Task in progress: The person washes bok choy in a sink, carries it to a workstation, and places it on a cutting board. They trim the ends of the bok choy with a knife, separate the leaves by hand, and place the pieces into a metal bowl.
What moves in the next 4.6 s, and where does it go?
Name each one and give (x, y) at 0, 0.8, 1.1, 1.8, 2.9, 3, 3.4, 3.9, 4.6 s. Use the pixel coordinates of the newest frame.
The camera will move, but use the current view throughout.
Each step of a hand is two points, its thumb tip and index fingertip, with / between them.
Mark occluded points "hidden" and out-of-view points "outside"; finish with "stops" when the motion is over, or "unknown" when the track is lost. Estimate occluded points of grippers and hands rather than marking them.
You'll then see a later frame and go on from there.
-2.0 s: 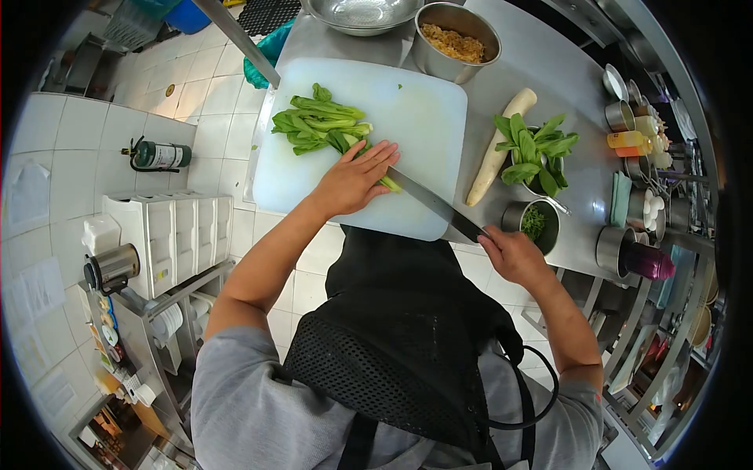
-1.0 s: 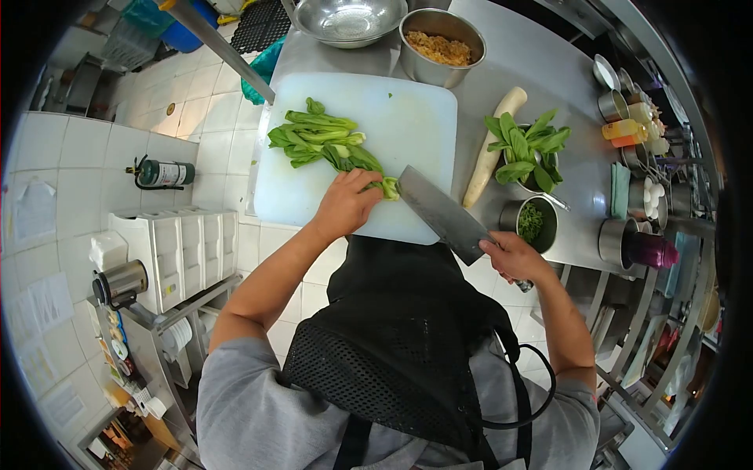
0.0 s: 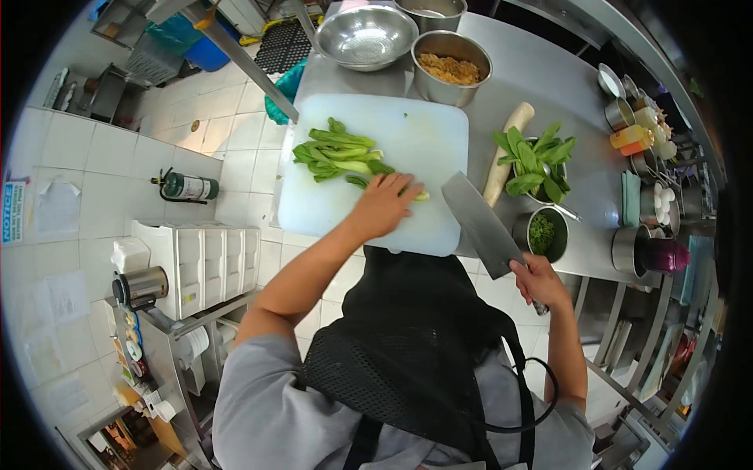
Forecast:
steel cleaver: (486, 230) (489, 251) (489, 250) (494, 247) (490, 245) (490, 245) (474, 235) (463, 227) (469, 229)
bok choy piece: hidden hidden hidden (556, 170) (447, 153) (425, 161) (416, 174) stops
left hand: (406, 199)/(413, 188) (431, 140)/(428, 113) (543, 188)/(552, 172) (541, 180)/(547, 182) (449, 161)/(454, 149) (426, 169)/(431, 159) (421, 198)/(434, 169) stops
right hand: (510, 260)/(517, 275) (509, 283)/(509, 295) (510, 282)/(509, 288) (512, 280)/(509, 282) (510, 279)/(510, 289) (509, 279)/(509, 288) (497, 277)/(502, 280) (492, 268)/(498, 269) (489, 260)/(488, 266)

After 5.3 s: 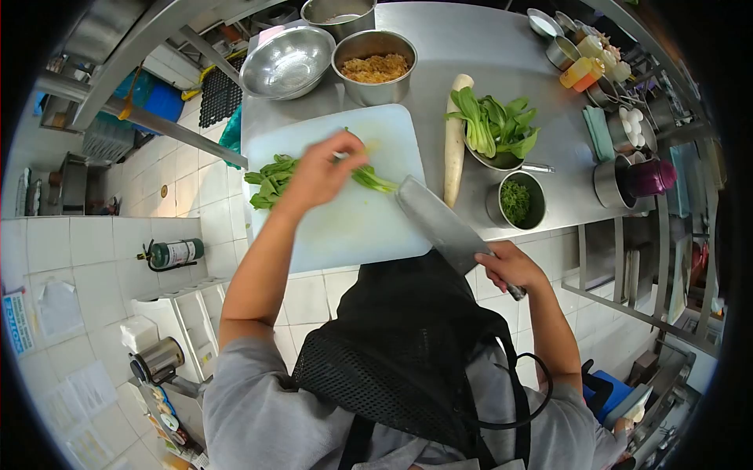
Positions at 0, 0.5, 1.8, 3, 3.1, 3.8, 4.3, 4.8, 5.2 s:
steel cleaver: (447, 229) (474, 241) (472, 231) (423, 231) (429, 230) (439, 234) (475, 236) (472, 245) (471, 249)
bok choy piece: (367, 177) (361, 190) (374, 195) (366, 209) (365, 210) (350, 184) (376, 183) (350, 207) (331, 135)
bok choy piece: hidden hidden (394, 173) (358, 170) (358, 170) (358, 170) (360, 163) (340, 184) (325, 136)
left hand: (365, 159)/(359, 150) (365, 202)/(372, 187) (399, 165)/(408, 155) (378, 225)/(385, 201) (377, 224)/(384, 197) (364, 178)/(360, 165) (385, 191)/(392, 170) (347, 213)/(366, 201) (333, 131)/(334, 116)
right hand: (478, 255)/(486, 265) (497, 270)/(499, 282) (503, 259)/(505, 264) (469, 259)/(474, 252) (468, 254)/(473, 248) (473, 257)/(485, 266) (506, 268)/(513, 279) (501, 274)/(506, 286) (499, 278)/(502, 290)

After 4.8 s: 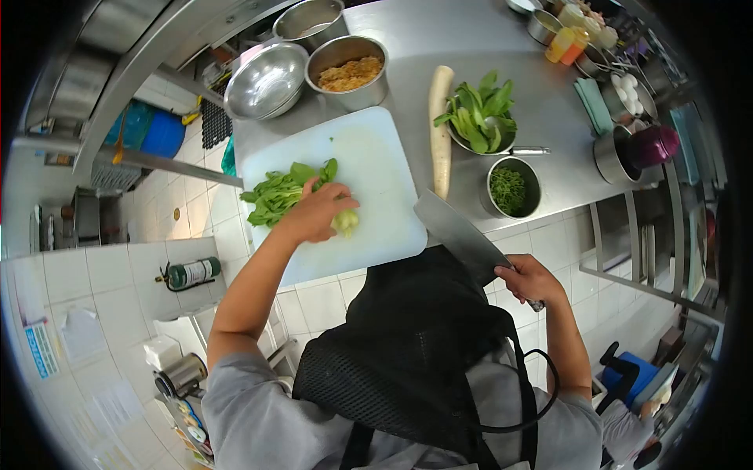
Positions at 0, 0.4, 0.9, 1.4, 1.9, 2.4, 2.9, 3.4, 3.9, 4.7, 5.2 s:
steel cleaver: (465, 240) (465, 244) (470, 245) (470, 243) (476, 237) (483, 230) (458, 221) (428, 220) (418, 222) (424, 221) (450, 236)
bok choy piece: (334, 216) (305, 151) (275, 143) (280, 161) (299, 146) hidden hidden hidden hidden hidden hidden
bok choy piece: (327, 194) (304, 151) (275, 143) (279, 162) (299, 146) hidden hidden hidden hidden hidden hidden
bok choy bunch: hidden hidden hidden hidden (489, 116) (487, 91) (368, 162) (350, 161) (344, 171) (345, 176) (352, 177)
left hand: (337, 221)/(354, 207) (311, 144)/(309, 130) (280, 128)/(276, 121) (300, 173)/(289, 149) (464, 139)/(485, 107) (495, 72)/(489, 81) (365, 142)/(354, 145) (358, 191)/(368, 176) (361, 199)/(366, 185) (350, 199)/(358, 197) (373, 202)/(375, 190)
right hand: (497, 267)/(505, 279) (496, 271)/(501, 283) (499, 275)/(503, 286) (499, 271)/(503, 282) (508, 269)/(509, 277) (513, 261)/(513, 266) (497, 252)/(502, 258) (466, 255)/(476, 258) (456, 255)/(464, 255) (455, 244)/(460, 250) (483, 264)/(494, 276)

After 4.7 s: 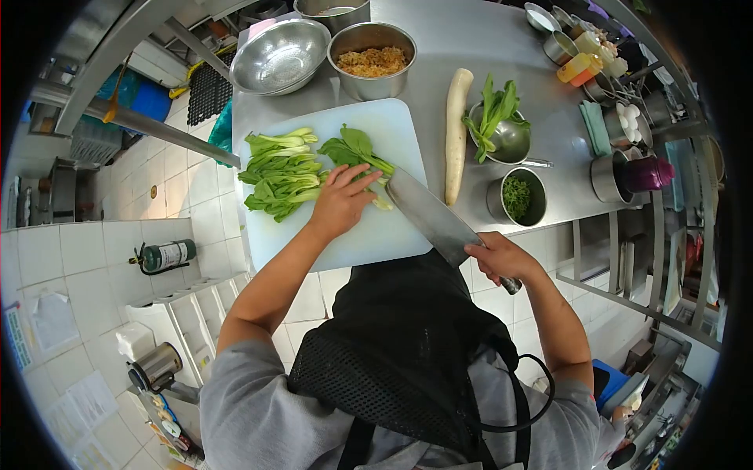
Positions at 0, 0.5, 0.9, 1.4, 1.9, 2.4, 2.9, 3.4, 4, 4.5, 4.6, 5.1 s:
steel cleaver: (438, 221) (461, 238) (464, 228) (438, 211) (435, 209) (446, 225) (463, 238) (465, 239) (466, 228) (449, 217) (439, 220) (422, 205)
bok choy bunch: (361, 166) (370, 168) (372, 176) (369, 176) (366, 176) (365, 177) (364, 188) (369, 200) (369, 200) (369, 200) (369, 200) (357, 164)
bok choy head: (497, 107) (497, 107) (497, 107) (497, 107) (497, 107) (497, 107) (497, 107) (497, 107) (502, 102) (347, 178) (322, 195) (325, 213)
left hand: (363, 190)/(373, 189) (389, 197)/(393, 184) (384, 166)/(387, 163) (376, 184)/(377, 187) (377, 183)/(381, 184) (339, 113)/(341, 113) (378, 174)/(384, 167) (430, 159)/(435, 139) (507, 114)/(513, 107) (344, 149)/(354, 147) (309, 166)/(321, 166) (320, 236)/(313, 219)
right hand: (468, 246)/(470, 253) (492, 267)/(501, 279) (491, 262)/(495, 274) (479, 242)/(487, 243) (471, 235)/(477, 234) (472, 252)/(468, 255) (488, 268)/(495, 281) (492, 268)/(494, 282) (499, 254)/(498, 258) (483, 244)/(490, 252) (476, 245)/(485, 254) (456, 227)/(464, 236)

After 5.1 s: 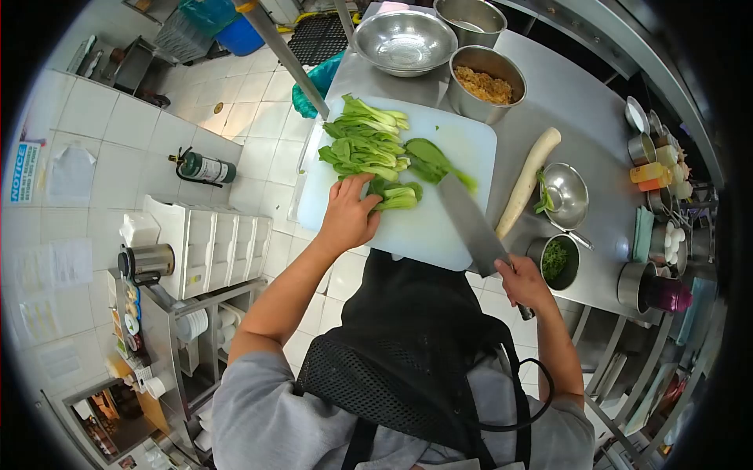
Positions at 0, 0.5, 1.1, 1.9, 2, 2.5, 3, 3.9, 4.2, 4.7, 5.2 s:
steel cleaver: (475, 228) (461, 234) (474, 210) (438, 232) (428, 238) (416, 234) (415, 233) (464, 248) (478, 247) (484, 244) (469, 235)
bok choy head: (389, 194) (397, 200) (408, 201) (361, 214) (359, 213) (358, 213) (356, 212) (372, 210) (409, 193) (400, 202) (408, 198)
left hand: (376, 211)/(378, 193) (398, 216)/(405, 209) (307, 174)/(288, 175) (364, 229)/(364, 224) (363, 229)/(366, 223) (360, 229)/(364, 224) (357, 228)/(360, 225) (376, 225)/(380, 210) (373, 199)/(374, 189) (403, 207)/(416, 199) (397, 199)/(420, 195)
right hand: (496, 260)/(498, 272) (487, 264)/(495, 270) (489, 244)/(495, 257) (476, 257)/(485, 260) (470, 262)/(480, 262) (465, 256)/(476, 254) (453, 248)/(463, 245) (494, 277)/(507, 292) (503, 276)/(512, 293) (511, 279)/(517, 284) (505, 263)/(514, 263)

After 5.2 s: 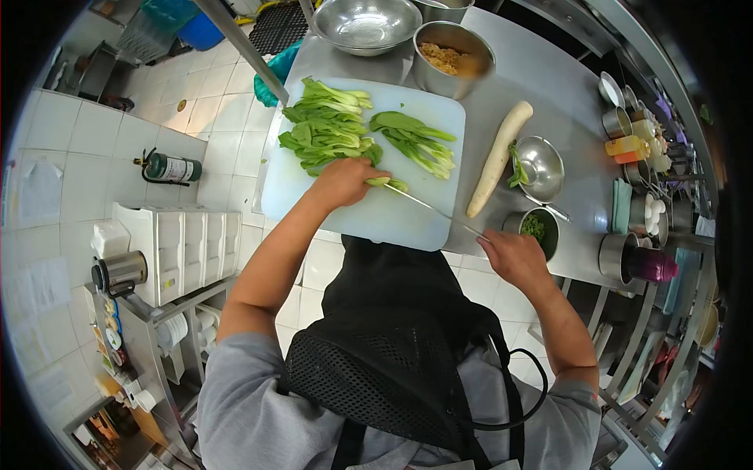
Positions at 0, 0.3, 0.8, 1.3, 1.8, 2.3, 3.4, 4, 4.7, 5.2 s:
steel cleaver: (441, 213) (443, 210) (437, 201) (458, 213) (451, 206) (452, 210) (446, 213) (448, 209) (452, 208) (472, 214)
bok choy head: (374, 179) (372, 178) (374, 175) (373, 179) (371, 179) (375, 171) (401, 184) (395, 210) (345, 202) (315, 166)
left hand: (363, 180)/(387, 175) (364, 178)/(390, 174) (376, 187)/(387, 167) (378, 187)/(393, 176) (374, 188)/(392, 181) (365, 172)/(371, 156) (405, 186)/(405, 175) (404, 223)/(413, 203) (362, 201)/(355, 188) (329, 159)/(323, 130)
right hand: (482, 240)/(491, 239) (483, 239)/(491, 239) (476, 227)/(482, 223) (494, 237)/(501, 238) (478, 233)/(490, 253) (473, 237)/(482, 257) (468, 241)/(475, 261) (468, 242)/(475, 260) (470, 239)/(474, 255) (491, 251)/(495, 269)

